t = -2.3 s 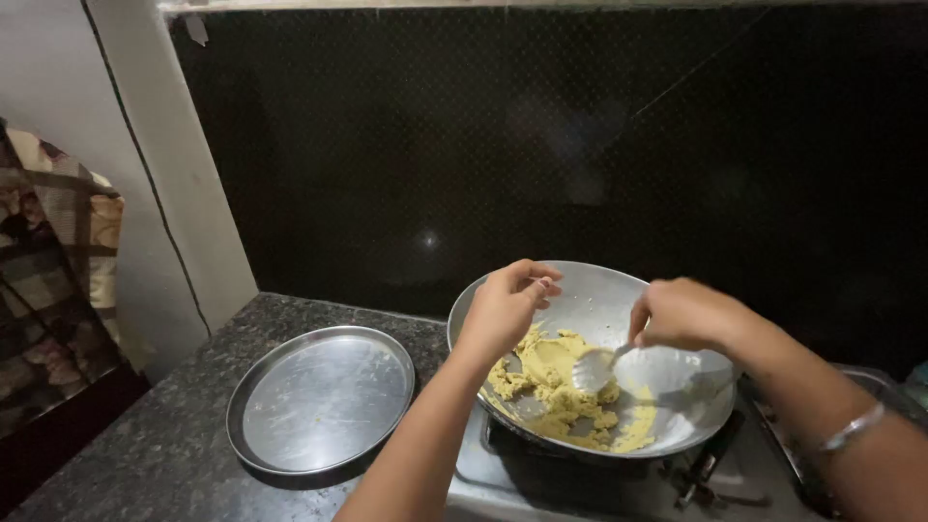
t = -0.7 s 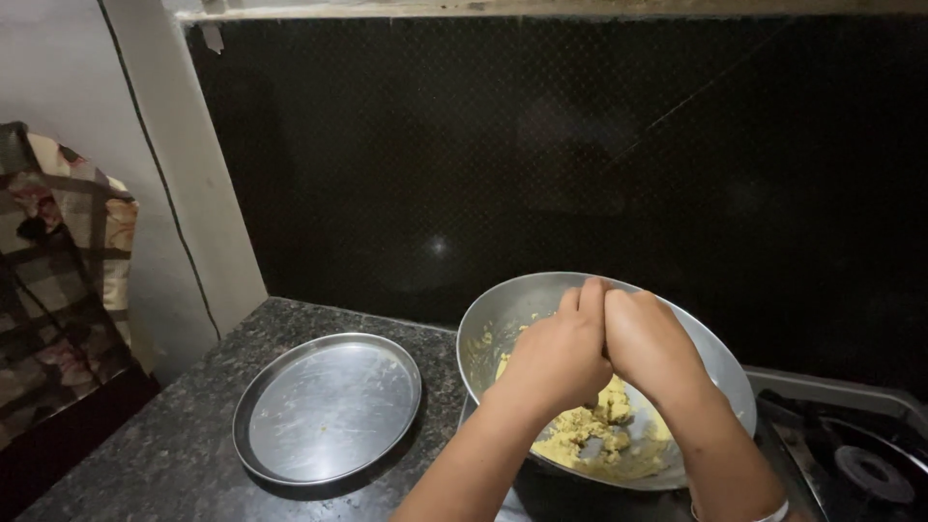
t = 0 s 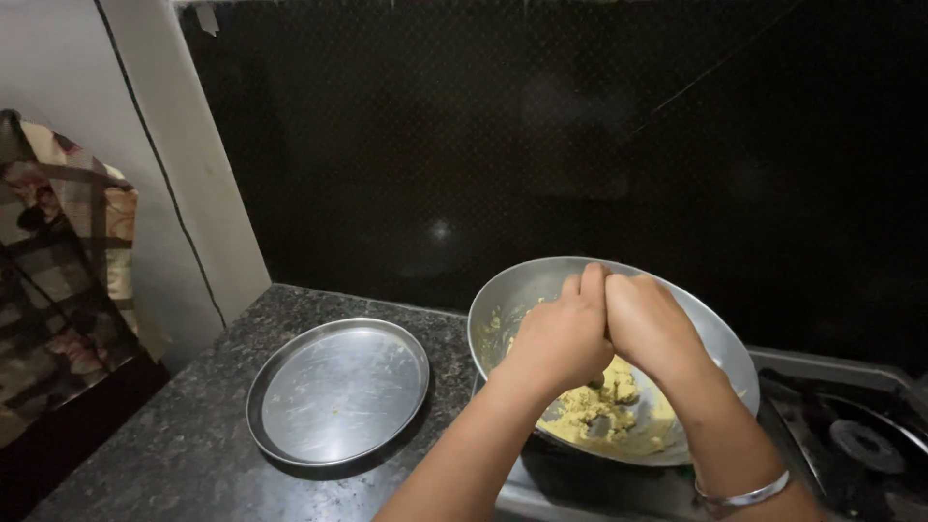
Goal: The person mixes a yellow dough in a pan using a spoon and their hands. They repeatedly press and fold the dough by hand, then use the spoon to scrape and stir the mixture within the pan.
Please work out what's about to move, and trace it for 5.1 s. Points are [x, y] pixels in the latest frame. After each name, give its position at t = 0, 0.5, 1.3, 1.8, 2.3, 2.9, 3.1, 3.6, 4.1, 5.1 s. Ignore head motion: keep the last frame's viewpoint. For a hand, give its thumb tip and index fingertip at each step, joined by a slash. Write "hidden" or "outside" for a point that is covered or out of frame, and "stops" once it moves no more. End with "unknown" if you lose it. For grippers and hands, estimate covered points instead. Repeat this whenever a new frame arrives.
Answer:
metal spoon: hidden hidden hidden hidden [599, 328] [615, 326] [579, 367] [579, 350] [555, 362] [681, 403]
yellow dough: [594, 403] [594, 403] [594, 403] [594, 403] [594, 403] [594, 403] [559, 395] [555, 393] [537, 391] [557, 389]
left hand: [598, 345]/[594, 270] [597, 339]/[594, 282] [599, 350]/[601, 293] [581, 352]/[592, 298] [580, 341]/[602, 302] [529, 269]/[546, 268] [535, 272]/[550, 270] [546, 278]/[558, 275] [548, 276]/[560, 273] [554, 281]/[566, 276]
right hand: [617, 321]/[613, 315] [617, 322]/[615, 316] [620, 332]/[619, 324] [600, 333]/[603, 326] [616, 338]/[601, 330] [671, 338]/[653, 321] [623, 373]/[604, 364] [618, 358]/[604, 359] [608, 368]/[586, 369] [715, 389]/[707, 387]

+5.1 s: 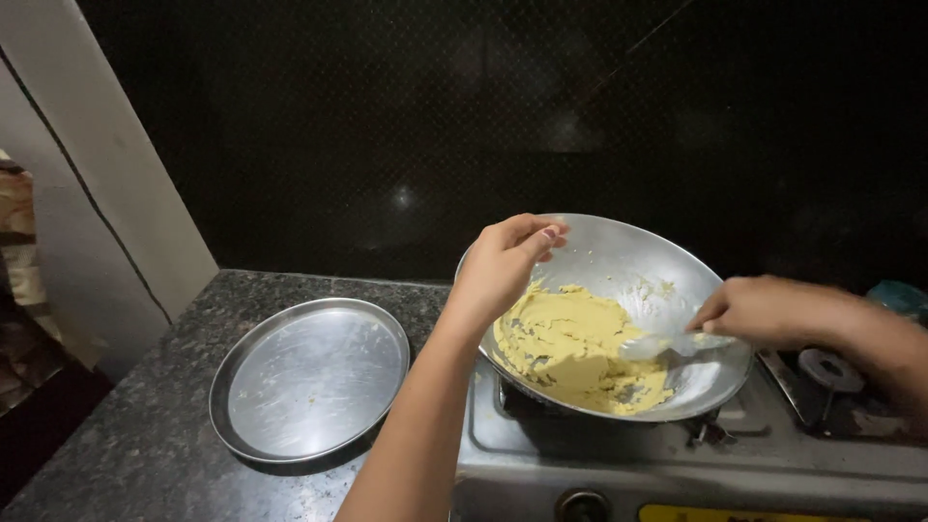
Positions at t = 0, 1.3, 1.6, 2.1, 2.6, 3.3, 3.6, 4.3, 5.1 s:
metal spoon: [670, 342] [664, 370] [561, 343] [594, 328] [629, 314] [593, 285] [633, 263] [581, 320] [593, 292]
yellow dough: [574, 342] [568, 344] [561, 337] [570, 345] [569, 348] [569, 339] [568, 339] [542, 328] [544, 332]
left hand: [552, 232]/[561, 227] [539, 234]/[551, 228] [535, 238]/[547, 234] [530, 235]/[540, 231] [529, 235]/[541, 230] [526, 236]/[539, 230] [525, 236]/[537, 230] [523, 239]/[534, 232] [528, 232]/[538, 227]
right hand: [702, 325]/[692, 324] [714, 342]/[709, 346] [593, 329]/[604, 353] [633, 324]/[630, 327] [650, 321]/[634, 315] [627, 280]/[621, 289] [672, 280]/[665, 273] [612, 317]/[606, 336] [637, 286]/[625, 287]

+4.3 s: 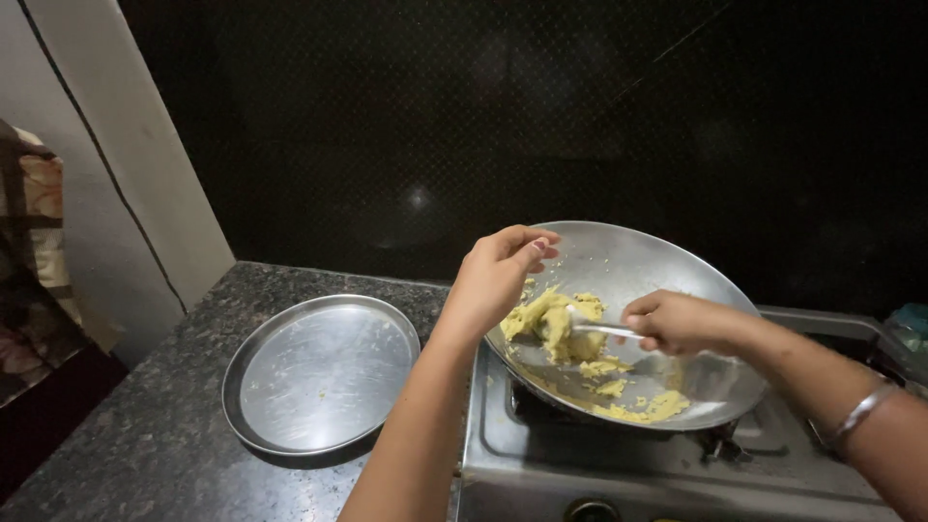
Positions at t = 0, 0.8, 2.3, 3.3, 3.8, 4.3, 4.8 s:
metal spoon: [594, 328] [607, 300] [661, 388] [616, 344] [585, 281] [558, 340] [588, 265]
yellow dough: [563, 331] [564, 334] [573, 338] [576, 338] [579, 343] stops
left hand: [542, 243]/[553, 237] [547, 237]/[557, 232] [541, 239]/[554, 234] [539, 239]/[551, 236] [511, 200]/[544, 227] stops
right hand: [627, 326]/[619, 345] [653, 296]/[640, 297] [714, 374]/[702, 375] [668, 339]/[650, 334] [639, 291]/[610, 284] [643, 339]/[587, 330] [647, 291]/[612, 270]

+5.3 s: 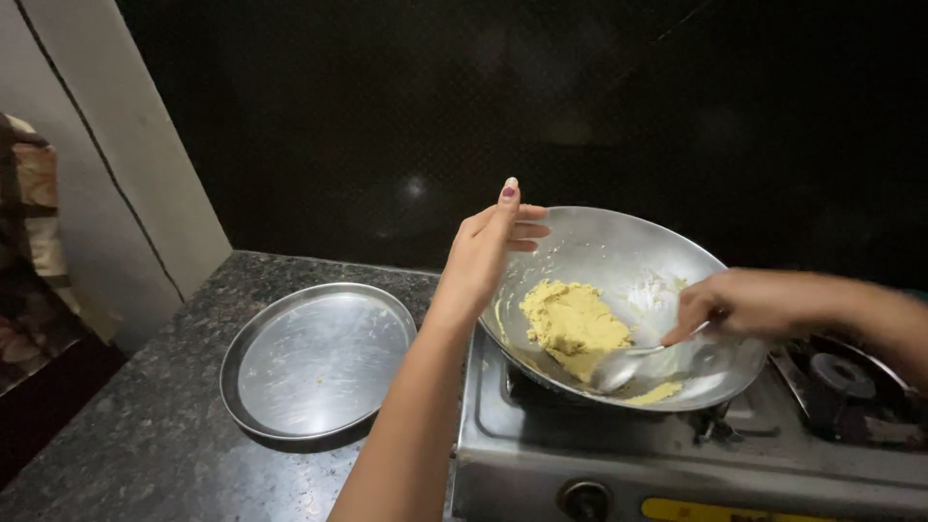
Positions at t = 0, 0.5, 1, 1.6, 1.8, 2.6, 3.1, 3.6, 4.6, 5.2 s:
metal spoon: [638, 357] [687, 343] [659, 358] [679, 338] [715, 344] [563, 320] [644, 291] [560, 289] [725, 351] [625, 287]
yellow dough: [576, 326] [582, 335] [579, 332] [584, 336] stops
right hand: [699, 344]/[645, 342] [772, 300]/[724, 307] [712, 329]/[686, 334] [740, 306]/[705, 316] [788, 301]/[752, 316] [634, 307]/[596, 305] [694, 264]/[676, 263] [615, 277]/[590, 275] [787, 312]/[771, 319] [673, 287]/[647, 279]

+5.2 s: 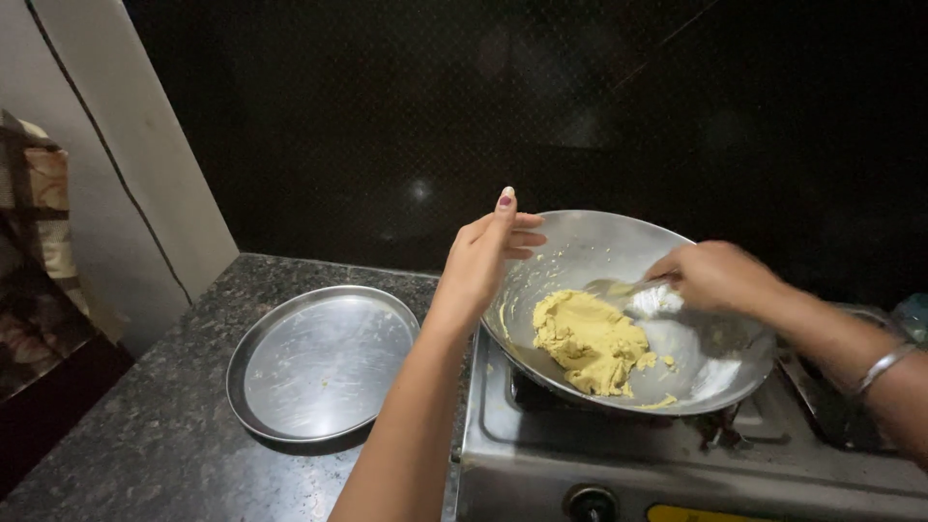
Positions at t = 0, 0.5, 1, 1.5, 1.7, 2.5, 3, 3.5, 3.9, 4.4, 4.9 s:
metal spoon: [626, 289] [649, 319] [619, 284] [662, 263] [650, 318] [612, 274] [675, 275] [577, 330] [677, 301] [577, 330] [605, 318]
yellow dough: [590, 339] [595, 349] [585, 333] [584, 338] [583, 339] [566, 332] [581, 338] [584, 348] [593, 353] [587, 349] [584, 338]
right hand: [674, 289]/[648, 281] [683, 310]/[666, 307] [665, 286]/[660, 306] [722, 288]/[683, 276] [732, 329]/[679, 307] [654, 288]/[643, 310] [719, 284]/[711, 270] [638, 314]/[600, 315] [737, 297]/[715, 294] [618, 333]/[618, 348] [649, 328]/[634, 318]

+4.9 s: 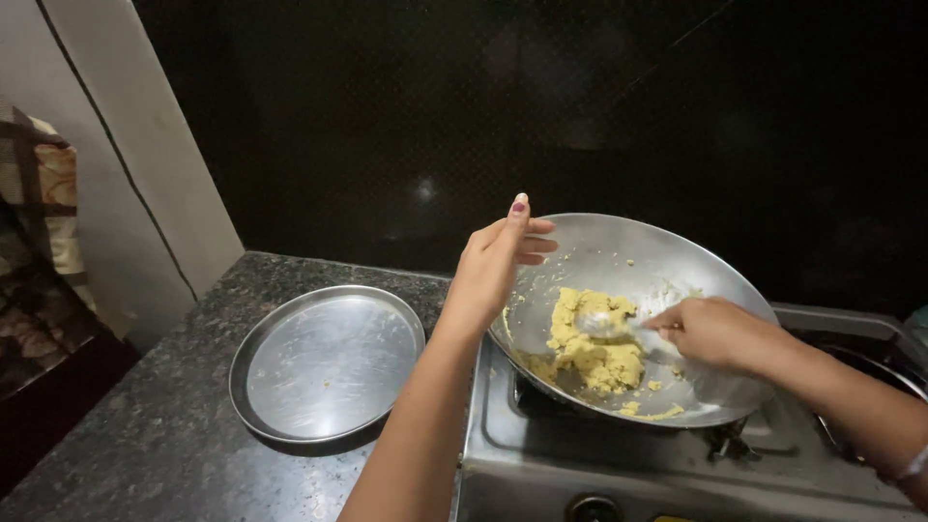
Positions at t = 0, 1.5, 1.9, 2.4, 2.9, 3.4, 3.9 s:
metal spoon: [618, 325] [588, 321] [606, 309] [691, 302] [563, 355] [610, 353] [572, 298]
yellow dough: [596, 345] [580, 350] [579, 355] [584, 358] [578, 355] [584, 355] [595, 360]
left hand: [519, 202]/[549, 230] [527, 204]/[559, 231] [541, 198]/[572, 229] [563, 189]/[587, 223] stops
right hand: [664, 336]/[648, 326] [630, 326]/[626, 341] [654, 314]/[639, 312] [732, 311]/[711, 293] [612, 352]/[599, 365] [657, 356]/[637, 349] [630, 301]/[604, 293]

